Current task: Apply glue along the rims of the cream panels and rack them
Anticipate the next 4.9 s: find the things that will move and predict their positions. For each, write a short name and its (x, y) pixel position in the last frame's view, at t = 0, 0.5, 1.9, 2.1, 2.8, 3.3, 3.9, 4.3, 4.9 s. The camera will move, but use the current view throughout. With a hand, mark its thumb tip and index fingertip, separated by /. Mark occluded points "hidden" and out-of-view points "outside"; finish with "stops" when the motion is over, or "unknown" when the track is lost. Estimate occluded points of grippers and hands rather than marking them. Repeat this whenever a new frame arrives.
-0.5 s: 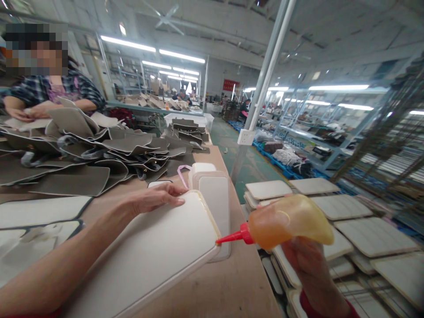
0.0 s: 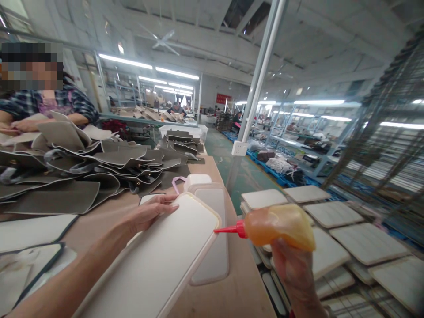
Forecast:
glue squeeze bottle with red nozzle: (275, 226) (260, 208) (247, 209) (246, 210) (245, 216) (246, 226) (246, 239) (251, 246) (252, 252)
cream rounded panel: (156, 261) (168, 254) (168, 268) (166, 269) hidden hidden (164, 267) (165, 261) (162, 251)
left hand: (182, 209)/(189, 201) (182, 205)/(185, 197) (176, 210)/(177, 207) (177, 209)/(177, 207) unknown
right hand: (274, 234)/(283, 216) (259, 211)/(269, 198) (247, 213)/(253, 203) (246, 214)/(251, 202) (244, 223)/(248, 206) (246, 236)/(247, 217) (248, 252)/(244, 219) (250, 259)/(247, 221) (250, 267)/(252, 221)

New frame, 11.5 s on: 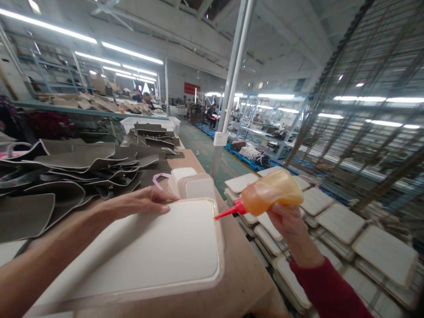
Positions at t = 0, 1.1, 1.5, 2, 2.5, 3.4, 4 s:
glue squeeze bottle with red nozzle: (269, 193) (278, 212) (280, 216) (280, 216) (278, 220) (272, 221) (265, 222)
cream rounded panel: (142, 249) (142, 252) (142, 250) (140, 245) (146, 245) (165, 246) (162, 250)
left hand: (173, 206)/(183, 202) (165, 207)/(179, 190) (167, 211)/(181, 205) (167, 206)/(180, 200) (169, 204)/(178, 196) (174, 207)/(177, 197) (174, 204)/(175, 205)
right hand: (271, 201)/(271, 178) (281, 222)/(271, 191) (284, 228)/(272, 190) (282, 227)/(273, 193) (273, 226)/(283, 212) (270, 225)/(279, 215) (264, 226)/(273, 215)

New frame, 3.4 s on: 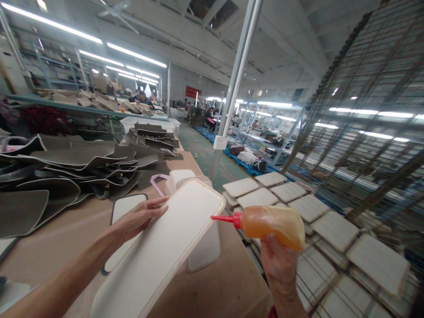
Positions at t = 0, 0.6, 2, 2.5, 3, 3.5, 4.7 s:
glue squeeze bottle with red nozzle: (270, 225) (264, 226) (260, 233) (259, 236) (255, 241) (252, 245) (242, 252)
cream rounded panel: (162, 247) (161, 251) (169, 248) (174, 240) (176, 233) (175, 225) (170, 208)
left hand: (173, 208)/(176, 198) (173, 205)/(173, 207) (182, 196)/(178, 198) (185, 192)/(179, 195) (187, 189)/(181, 192) (182, 185)/(180, 187) (167, 180)/(159, 183)
right hand: (268, 229)/(276, 219) (262, 230)/(271, 219) (259, 242)/(258, 230) (255, 246)/(260, 229) (252, 251)/(257, 231) (249, 255)/(250, 233) (245, 256)/(248, 239)

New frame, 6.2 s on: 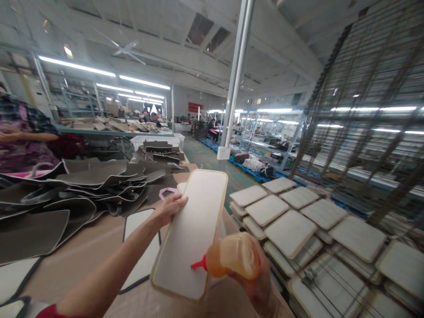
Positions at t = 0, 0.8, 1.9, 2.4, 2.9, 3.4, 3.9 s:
glue squeeze bottle with red nozzle: (232, 256) (240, 253) (302, 229) (417, 270) outside outside outside
cream rounded panel: (192, 230) (199, 238) (237, 251) (266, 237) (331, 260) (359, 274) (335, 253)
left hand: (194, 200)/(191, 200) (200, 217)/(201, 205) (244, 219)/(242, 208) (266, 221)/(261, 207) (324, 239)/(322, 229) (358, 248)/(358, 250) (333, 230)/(335, 234)
right hand: (231, 258)/(246, 230) (239, 251)/(252, 230) (297, 239)/(310, 227) outside/(415, 268) outside outside outside

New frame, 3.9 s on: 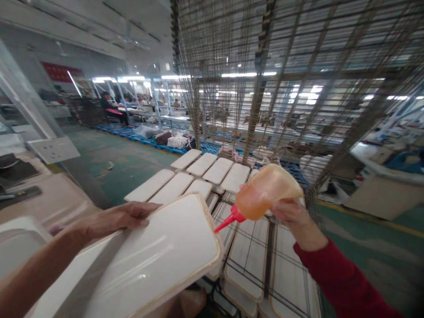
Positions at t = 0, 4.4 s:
cream rounded panel: (17, 252) outside
left hand: (151, 227)/(170, 220) outside

